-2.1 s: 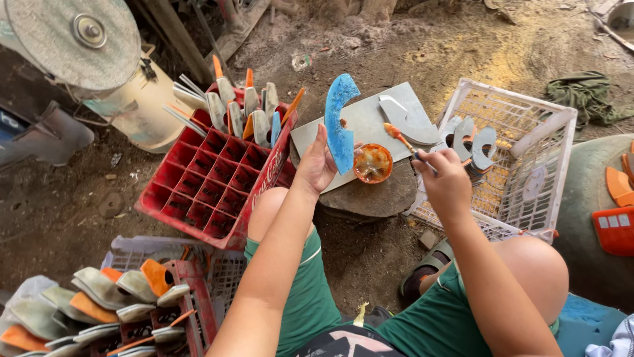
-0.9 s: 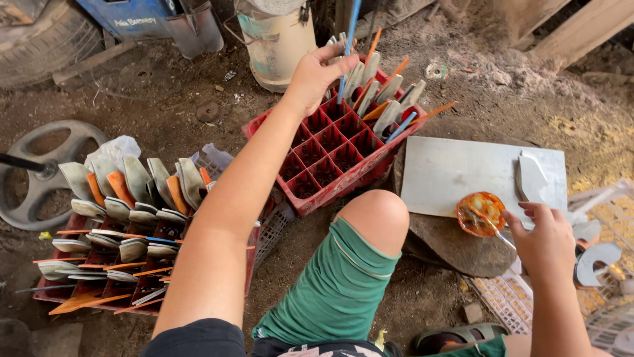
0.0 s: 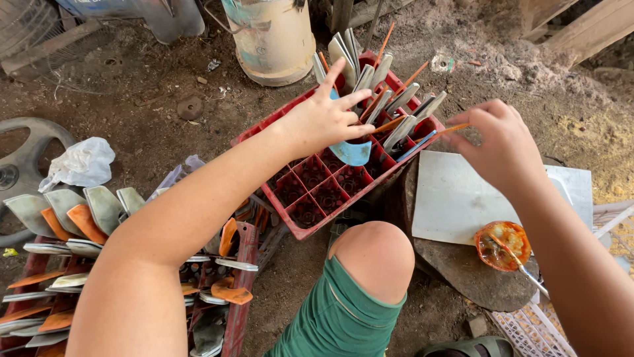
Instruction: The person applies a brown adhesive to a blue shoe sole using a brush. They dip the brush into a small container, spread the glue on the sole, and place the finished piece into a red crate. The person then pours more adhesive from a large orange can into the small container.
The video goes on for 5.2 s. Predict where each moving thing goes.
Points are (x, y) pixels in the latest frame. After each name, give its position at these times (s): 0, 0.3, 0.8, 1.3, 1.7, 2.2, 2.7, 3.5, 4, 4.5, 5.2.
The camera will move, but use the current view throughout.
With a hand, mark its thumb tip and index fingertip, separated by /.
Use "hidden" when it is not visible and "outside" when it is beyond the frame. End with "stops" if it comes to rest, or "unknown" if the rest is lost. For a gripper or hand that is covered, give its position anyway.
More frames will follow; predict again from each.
curved blue sole piece: (347, 150) (368, 86) (347, 12) (311, 73) (312, 84) (313, 87) (317, 93) (319, 79) (321, 72) (359, 112) (359, 112)
left hand: (339, 125)/(369, 126) (368, 121)/(384, 119) (351, 75)/(375, 61) (309, 50)/(345, 38) (308, 69)/(338, 44) (306, 66)/(332, 36) (304, 100)/(328, 33) (319, 80)/(318, 31) (309, 62)/(309, 46) (247, 19)/outside (397, 245)/(411, 222)
right hand: (443, 139)/(450, 123) (416, 87)/(422, 69) (406, 41)/(411, 22) (373, 64)/(378, 33) (336, 115)/(339, 105) (332, 90)/(336, 83) (320, 101)/(329, 98) (319, 106)/(326, 107) (327, 117)/(334, 110) (620, 169)/(620, 164) outside

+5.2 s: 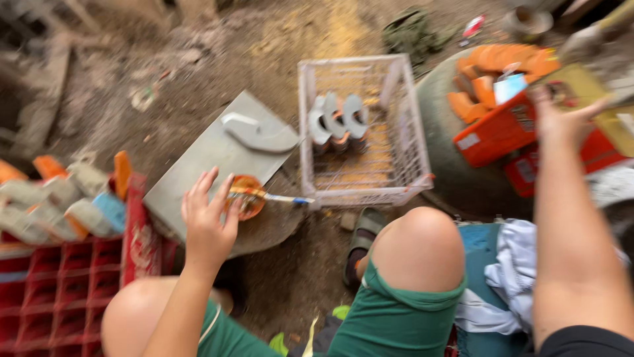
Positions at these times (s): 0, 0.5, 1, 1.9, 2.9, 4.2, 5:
blue and white glue brush: (272, 197) (272, 197) (272, 197) (272, 197) (392, 162) (335, 137) (331, 140)
large orange adhesive can: (530, 117) (543, 97) (571, 54) (444, 84) (442, 106) (407, 112) (413, 120)
left hand: (238, 201)/(231, 176) (309, 138)/(308, 110) (429, 81)/(402, 57) (361, 102)/(353, 38) (400, 182)/(401, 178) (330, 121)/(329, 119) (324, 123)/(328, 124)

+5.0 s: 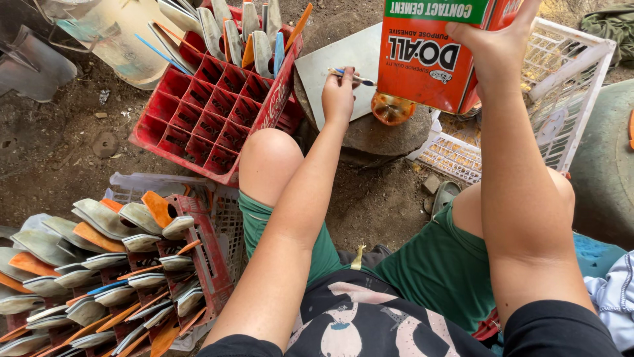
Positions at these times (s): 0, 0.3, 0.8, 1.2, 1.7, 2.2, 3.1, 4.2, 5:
blue and white glue brush: (356, 78) (351, 87) (358, 92) (364, 91) stops
large orange adhesive can: (438, 50) (438, 48) (449, 54) (455, 58) (458, 55) (448, 32) (454, 36) (448, 16) outside
left hand: (349, 69)/(353, 72) (347, 83)/(335, 83) (346, 89)/(327, 84) (348, 80)/(328, 75) (316, 54)/(280, 51) outside unknown
right hand: (455, 28)/outside (458, 26)/outside (468, 33)/outside (477, 36)/outside (481, 34)/outside (469, 47)/outside (472, 76)/outside (579, 7)/outside (348, 98)/(341, 108)

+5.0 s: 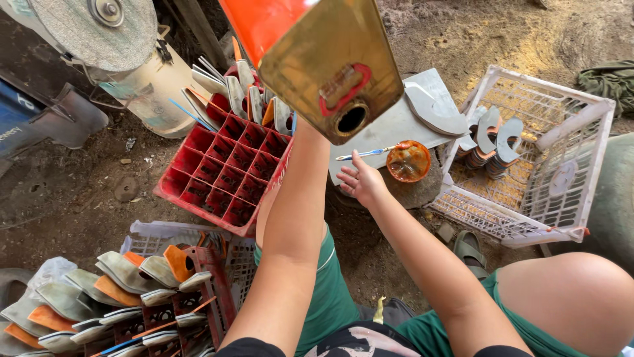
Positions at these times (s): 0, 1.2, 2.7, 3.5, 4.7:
blue and white glue brush: (371, 153) (410, 192) (415, 184) (449, 188) (491, 160)
large orange adhesive can: (315, 55) (348, 77) (354, 96) stops
small orange glue cup: (408, 162) (418, 171) (411, 166) (408, 176) (414, 180)
left hand: (288, 48)/(327, 22) (308, 81)/(346, 59) (393, 190)/(365, 159) (412, 197)/(388, 158) (390, 189)/(377, 164)
right hand: (356, 153)/(349, 161) (409, 196)/(405, 195) (420, 200)/(416, 194) (469, 205)/(465, 196) (492, 181)/(486, 179)

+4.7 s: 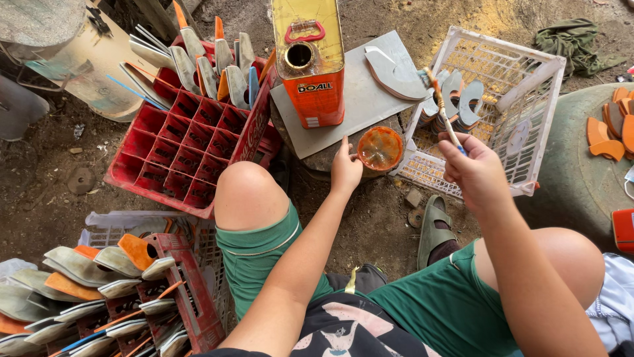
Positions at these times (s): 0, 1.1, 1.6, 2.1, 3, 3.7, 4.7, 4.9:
blue and white glue brush: (447, 121) (404, 82) (314, 67) (321, 87) (378, 109) (423, 109) (412, 119) (425, 118)
large orange adhesive can: (310, 65) (308, 52) (305, 53) (323, 62) (348, 76) (358, 80) (361, 86) (361, 86)
left hand: (358, 160)/(344, 136) (344, 96)/(264, 89) (334, 96)/(269, 83) (349, 113)/(292, 94) (372, 130)/(347, 102) (376, 135)/(356, 105) (377, 142)/(374, 113) (377, 141)/(373, 112)
right hand: (450, 143)/(445, 142) (423, 112)/(423, 98) (333, 79)/(333, 66) (334, 93)/(329, 79) (384, 109)/(388, 104) (474, 119)/(476, 118) (430, 121)/(432, 121) (467, 127)/(466, 127)

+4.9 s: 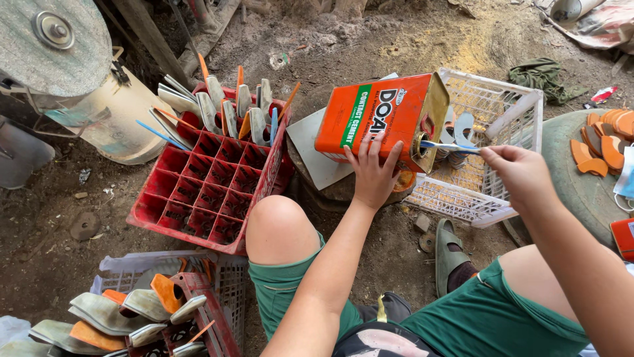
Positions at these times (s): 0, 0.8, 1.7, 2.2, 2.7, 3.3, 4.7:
blue and white glue brush: (443, 146) (499, 145) (556, 108) (503, 150) (453, 162) (444, 169) (475, 179)
large orange adhesive can: (382, 120) (380, 112) (353, 76) (351, 80) (356, 82) (356, 84) (434, 65)
left hand: (399, 168)/(401, 143) (398, 161)/(389, 132) (367, 113)/(307, 88) (363, 120)/(312, 93) (354, 126)/(306, 95) (343, 139)/(292, 109) (389, 114)/(430, 135)
right hand: (484, 152)/(481, 152) (562, 168)/(554, 169) (583, 152)/(567, 151) (537, 170)/(534, 169) (484, 180)/(472, 172) (482, 171)/(467, 169) (494, 139)/(511, 120)

